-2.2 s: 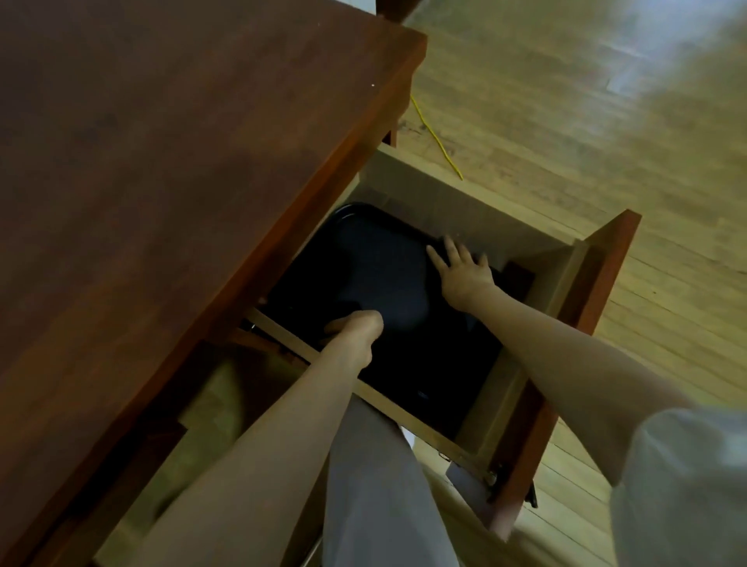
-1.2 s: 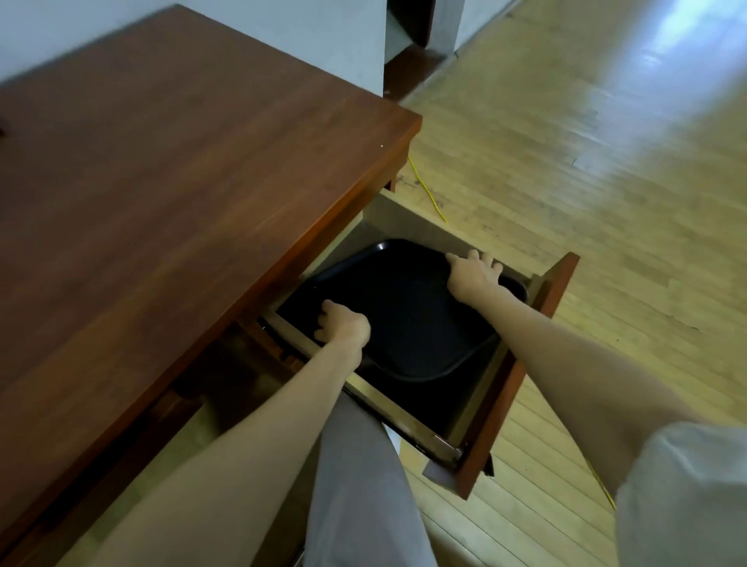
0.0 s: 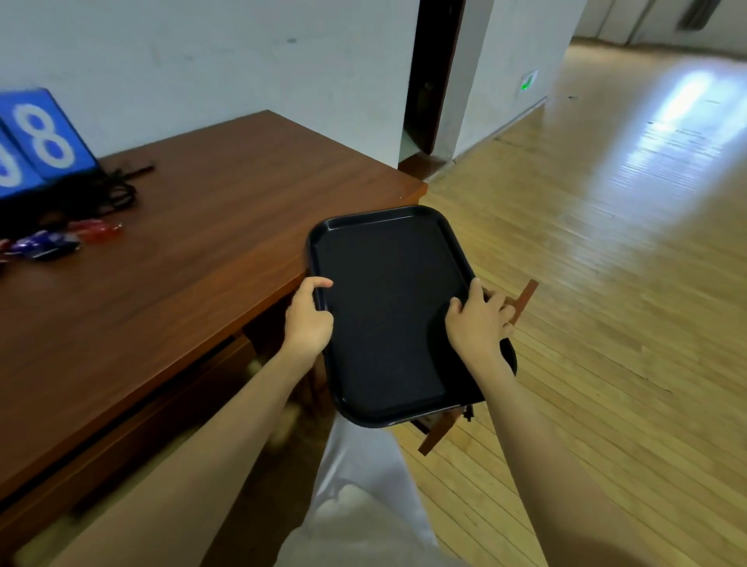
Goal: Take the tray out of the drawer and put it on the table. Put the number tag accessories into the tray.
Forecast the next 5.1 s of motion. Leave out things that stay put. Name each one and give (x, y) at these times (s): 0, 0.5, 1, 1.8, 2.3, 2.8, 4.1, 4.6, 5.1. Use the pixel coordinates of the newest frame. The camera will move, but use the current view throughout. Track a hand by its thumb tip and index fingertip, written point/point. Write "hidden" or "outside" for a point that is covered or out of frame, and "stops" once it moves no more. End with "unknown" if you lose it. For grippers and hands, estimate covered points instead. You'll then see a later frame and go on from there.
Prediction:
black plastic tray: (397, 313) (216, 322) (80, 371) (74, 340) (87, 333) (57, 349) (66, 347) stops
left hand: (319, 318)/(332, 283) (124, 352)/(115, 318) outside (51, 379)/(44, 407) (14, 399)/(1, 379) outside outside outside outside
right hand: (459, 298)/(476, 282) (278, 282)/(283, 273) (157, 304)/(150, 290) (118, 312)/(113, 288) (112, 332)/(125, 298) (80, 351)/(100, 313) outside outside (13, 331)/outside

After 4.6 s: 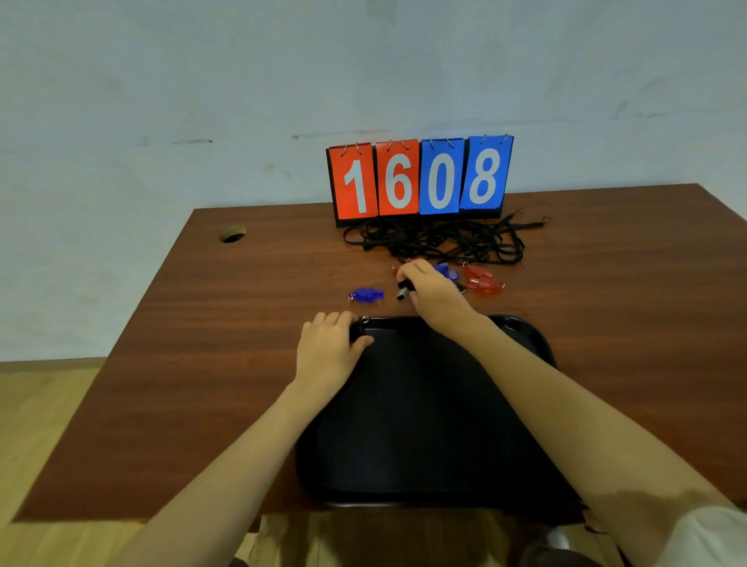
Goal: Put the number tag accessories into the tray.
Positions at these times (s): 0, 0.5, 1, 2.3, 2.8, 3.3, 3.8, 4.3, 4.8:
black whistle: (359, 309) (351, 361) (341, 354) hidden hidden (342, 346) stops
black whistle: (405, 288) (395, 361) (388, 355) (357, 350) hidden hidden hidden (356, 347) (356, 347)
black whistle: (448, 288) (448, 288) (448, 288) (448, 288) (447, 287) (433, 288) (443, 274) (434, 325) (415, 342)
blue whistle: (366, 295) (366, 295) (366, 295) (366, 295) (376, 294) (385, 294) (391, 286) (397, 371) (393, 374)
left hand: (370, 330)/(355, 316) (355, 369)/(357, 342) (339, 356)/(346, 340) (331, 360)/(338, 332) (384, 314)/(384, 285) (371, 294)/(382, 283) (404, 293)/(395, 269) (394, 380)/(405, 357) (379, 396)/(408, 382)
right hand: (414, 292)/(400, 280) (407, 361)/(380, 349) (387, 360)/(374, 341) (362, 360)/(360, 326) (449, 299)/(451, 274) (442, 297)/(436, 279) (439, 284)/(439, 253) (428, 327)/(426, 316) (406, 348)/(415, 336)

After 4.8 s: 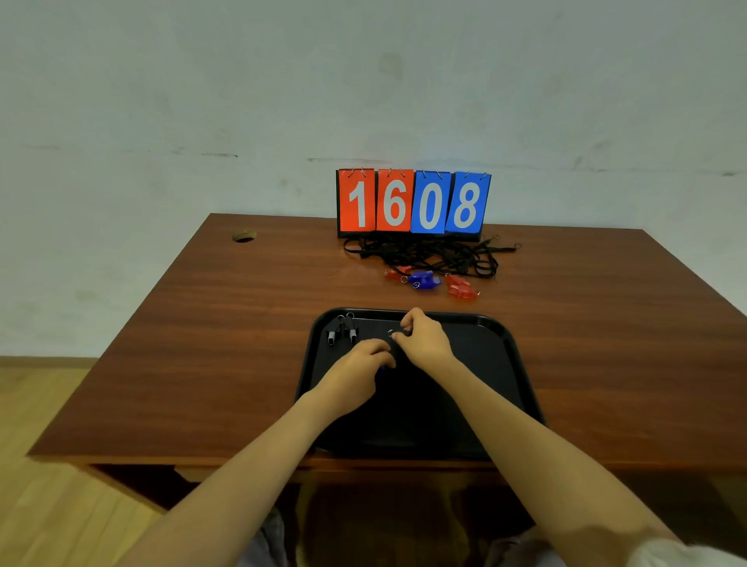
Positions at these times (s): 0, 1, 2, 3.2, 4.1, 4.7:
black whistle: (402, 333) (373, 326) hidden hidden hidden hidden
blue whistle: (382, 351) (375, 357) (395, 341) (395, 329) stops
left hand: (369, 368)/(395, 359) (389, 378)/(369, 356) (400, 339)/(393, 324) (373, 338)/(382, 317) (403, 293)/(409, 278) (414, 275)/(419, 266)
right hand: (394, 332)/(403, 323) (371, 319)/(383, 318) (412, 317)/(418, 319) (385, 342)/(386, 316) (447, 292)/(444, 280) (434, 283)/(432, 273)

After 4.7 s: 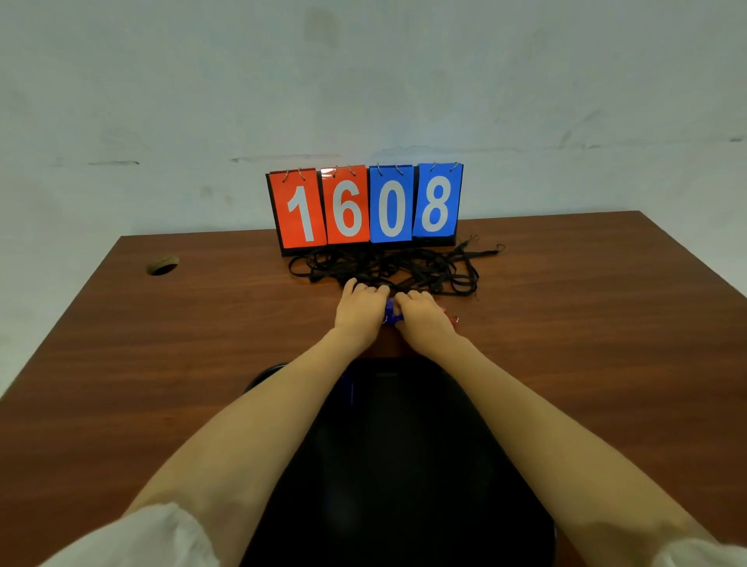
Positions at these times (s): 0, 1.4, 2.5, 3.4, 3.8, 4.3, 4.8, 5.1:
blue whistle: (397, 316) (382, 385) (371, 388) (374, 394) stops
blue whistle: (388, 309) (313, 372) (334, 379) (392, 389) (411, 392) (398, 391) stops
left hand: (375, 304)/(381, 290) (320, 383)/(312, 359) (335, 385)/(334, 355) (375, 388)/(386, 344) (378, 401)/(377, 365) (378, 400)/(381, 369) (372, 388)/(388, 353) (403, 335)/(412, 317)
right hand: (401, 314)/(398, 299) (392, 388)/(380, 379) (377, 383)/(380, 365) (408, 383)/(398, 369) (416, 399)/(413, 369) (390, 404)/(397, 371) (415, 379)/(419, 353) (454, 327)/(446, 303)

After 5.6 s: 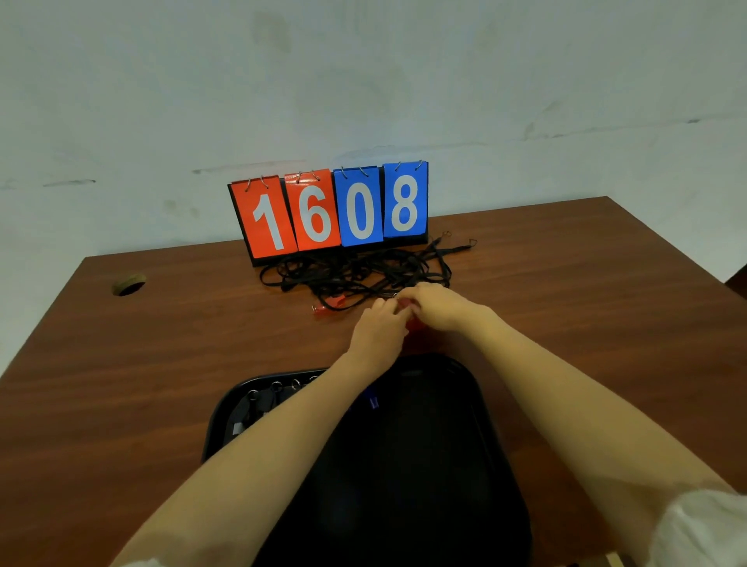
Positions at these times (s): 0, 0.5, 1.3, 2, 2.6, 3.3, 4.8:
red whistle: (407, 319) (411, 327) (414, 384) (400, 389) stops
red whistle: (416, 323) (447, 326) (443, 333) (439, 369) (427, 382) (418, 379) (420, 384)
red whistle: (330, 305) (330, 305) (330, 305) (330, 305) (330, 305) (330, 305) (369, 300)
left hand: (405, 324)/(409, 306) (409, 336)/(403, 301) (418, 415)/(394, 398) (399, 429)/(397, 405) (396, 420)/(389, 399) (388, 432)/(383, 398) (329, 323)/(329, 297)
right hand: (411, 304)/(394, 299) (455, 335)/(444, 325) (443, 346)/(436, 316) (431, 381)/(430, 349) (418, 398)/(424, 377) (410, 394)/(420, 364) (377, 298)/(379, 285)

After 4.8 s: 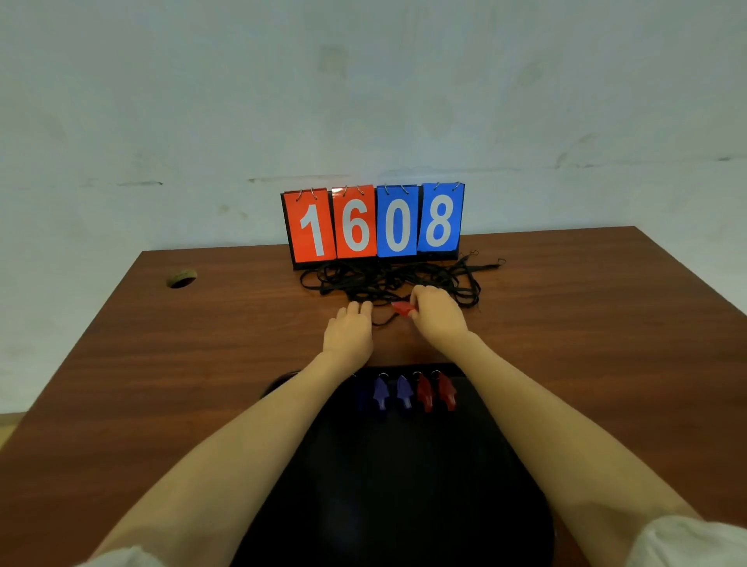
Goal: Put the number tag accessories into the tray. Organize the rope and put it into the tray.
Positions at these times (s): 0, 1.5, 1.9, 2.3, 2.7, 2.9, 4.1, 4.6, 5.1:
red whistle: (404, 309) (472, 390) stops
tangled black rope: (391, 282) (391, 282) (391, 282) (391, 282) (391, 282) (398, 283) (408, 288) (373, 279) (371, 281)
left hand: (366, 327)/(367, 302) (433, 410)/(437, 375) (422, 419)/(424, 399) (426, 421)/(424, 390) (409, 334)/(409, 314) (400, 311)/(407, 291) (426, 186)/(430, 193) (352, 204)/(352, 209) (379, 188)/(386, 176)
right hand: (412, 306)/(413, 295) (469, 392)/(483, 387) (468, 392)/(483, 386) (471, 391)/(488, 377) (459, 318)/(455, 308) (437, 288)/(429, 283) (433, 143)/(431, 132) (483, 80)/(465, 73) (418, 186)/(403, 193)

